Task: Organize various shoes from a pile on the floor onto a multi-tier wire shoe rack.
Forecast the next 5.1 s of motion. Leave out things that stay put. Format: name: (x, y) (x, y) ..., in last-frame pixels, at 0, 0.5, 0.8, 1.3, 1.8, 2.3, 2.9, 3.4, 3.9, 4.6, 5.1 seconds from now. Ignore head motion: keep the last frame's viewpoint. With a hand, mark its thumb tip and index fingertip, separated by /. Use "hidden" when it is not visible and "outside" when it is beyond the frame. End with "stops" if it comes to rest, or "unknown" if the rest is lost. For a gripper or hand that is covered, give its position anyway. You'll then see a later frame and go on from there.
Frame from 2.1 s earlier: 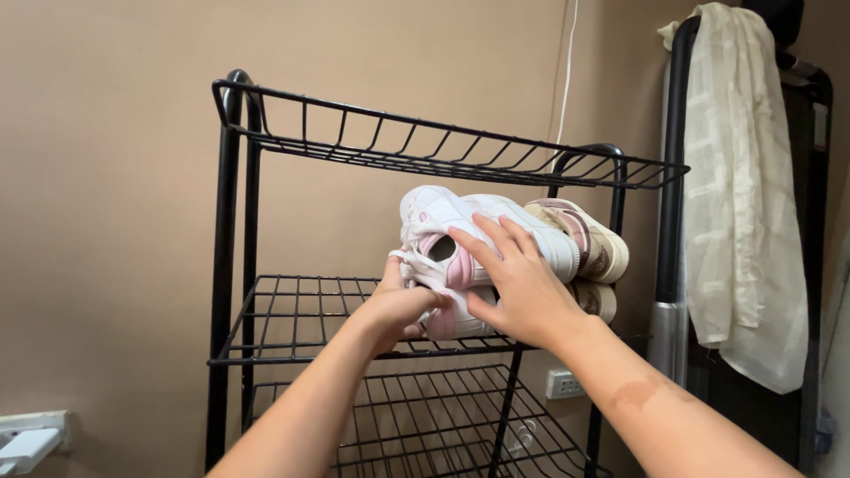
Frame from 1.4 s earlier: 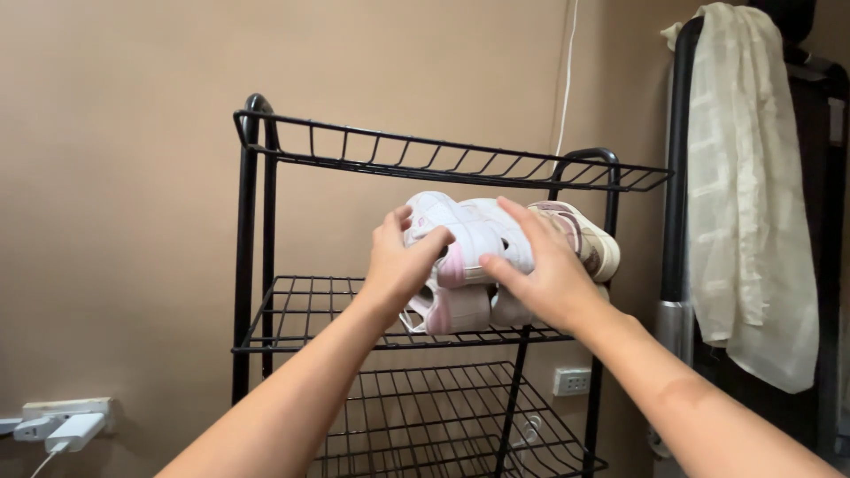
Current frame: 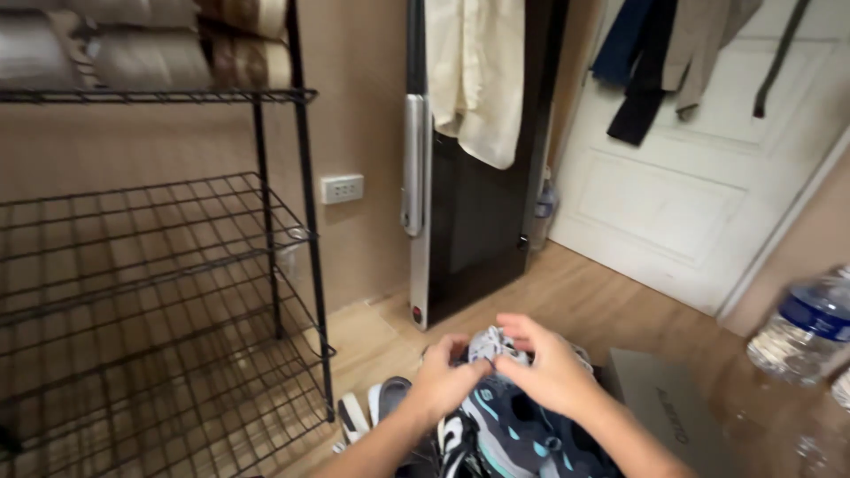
navy and teal sneaker: (497, 425) (497, 402) (506, 409) (510, 411) (516, 418) (504, 417) (375, 322) outside hidden hidden outside
left hand: (486, 365)/(469, 342) (539, 446)/(527, 402) (551, 474)/(537, 424) (544, 467)/(530, 425) (551, 471)/(529, 426) (523, 451)/(503, 413) (390, 345)/(368, 300) (8, 100)/(122, 72) unknown
right hand: (499, 362)/(501, 318) (543, 446)/(534, 409) (549, 461)/(539, 421) (544, 441)/(531, 416) (551, 451)/(533, 420) (525, 434)/(515, 402) (385, 320)/(380, 270) outside unknown

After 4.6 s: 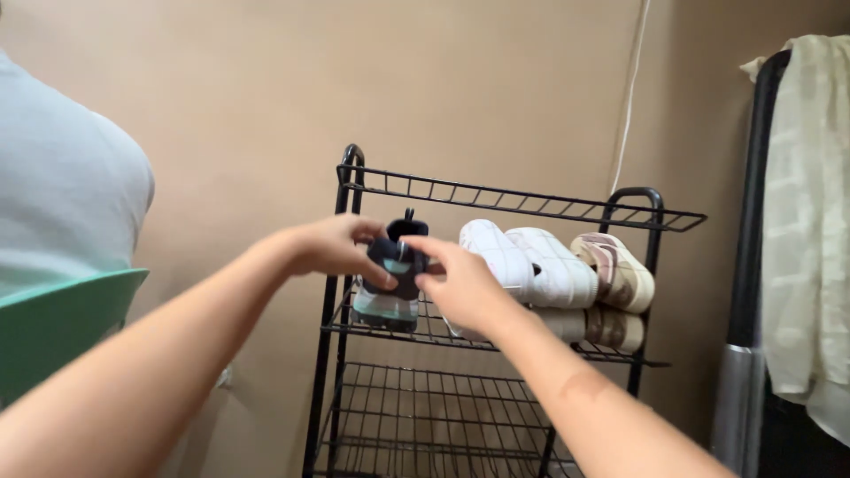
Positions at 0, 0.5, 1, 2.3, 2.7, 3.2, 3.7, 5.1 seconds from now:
navy and teal sneaker: (392, 279) (383, 278) (382, 285) (373, 295) stops
left hand: (387, 286)/(389, 255) (378, 292)/(375, 264) (379, 296)/(374, 268) (538, 257)/(487, 249) (735, 323)/(659, 312) outside outside outside
right hand: (421, 279)/(405, 239) (393, 308)/(410, 270) (387, 310)/(408, 270) (526, 276)/(515, 277) (731, 335)/(707, 340) outside outside outside

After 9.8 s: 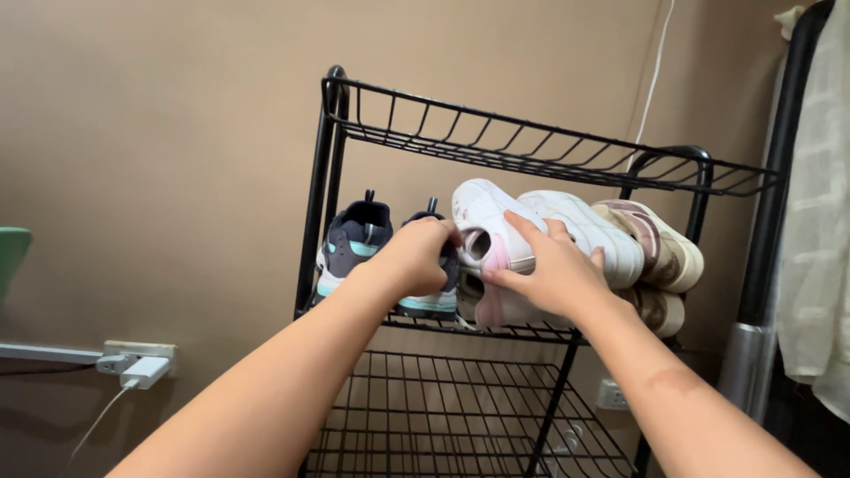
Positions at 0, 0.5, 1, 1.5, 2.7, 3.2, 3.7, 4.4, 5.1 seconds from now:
white sneaker with pink heel: (491, 228) (497, 236) (509, 253) (509, 253) hidden hidden hidden hidden hidden
navy and teal sneaker: (429, 266) (432, 272) (443, 292) (443, 292) hidden hidden hidden hidden hidden
left hand: (439, 268)/(456, 245) (457, 285)/(440, 229) (599, 327)/(570, 265) outside/(723, 416) outside outside outside outside outside
right hand: (487, 278)/(510, 212) (492, 282)/(520, 220) (598, 321)/(618, 277) outside/(806, 446) outside outside outside outside outside

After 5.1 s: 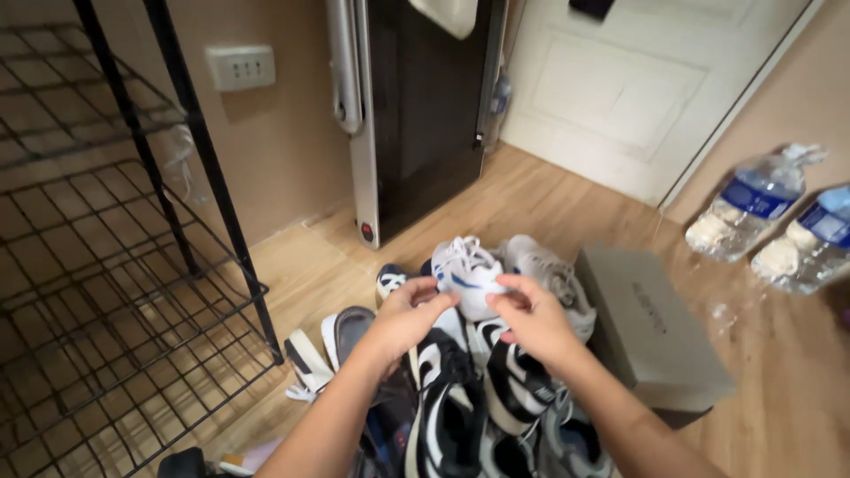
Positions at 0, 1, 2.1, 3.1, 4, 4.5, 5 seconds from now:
white sneaker with blue stripes: (467, 275) (476, 266) (473, 287) (445, 196) outside outside outside
left hand: (454, 296)/(435, 283) (477, 254)/(448, 255) (473, 298)/(448, 294) (437, 226)/(400, 196) (125, 88)/(94, 61) outside outside
right hand: (491, 297)/(495, 280) (485, 252)/(490, 249) (487, 307)/(490, 310) (472, 236)/(468, 226) (135, 45)/outside outside outside

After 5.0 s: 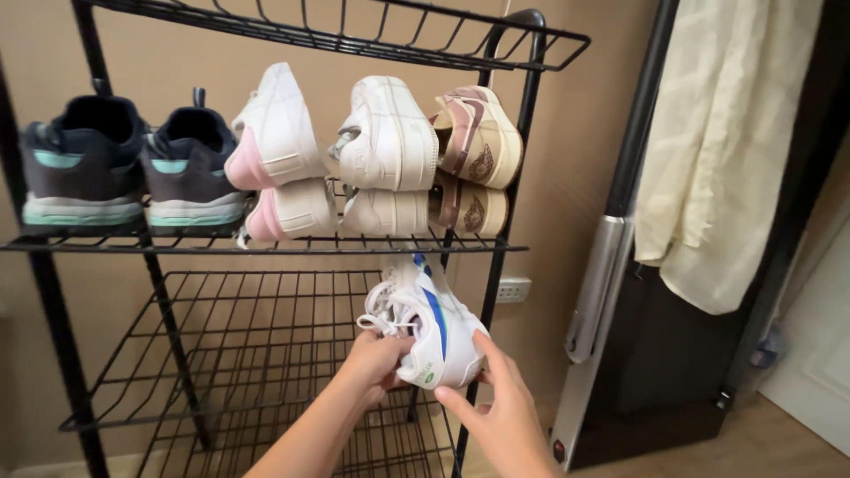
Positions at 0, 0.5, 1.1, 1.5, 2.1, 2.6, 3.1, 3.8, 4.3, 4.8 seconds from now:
white sneaker with blue stripes: (428, 325) (439, 321) (442, 326) (446, 328) (446, 323) (453, 322) (459, 324) (478, 344) hidden hidden
left hand: (414, 339)/(412, 327) (420, 341)/(416, 331) (427, 344)/(419, 335) (421, 349)/(398, 326) (455, 343)/(411, 302) (463, 345)/(419, 306) (466, 345)/(425, 309) (659, 401)/(606, 355) outside outside
right hand: (437, 387)/(482, 327) (451, 378)/(479, 325) (460, 382)/(482, 331) (461, 389)/(480, 337) (466, 365)/(490, 331) (475, 365)/(497, 329) (485, 367)/(505, 336) (680, 421)/(676, 405) outside outside

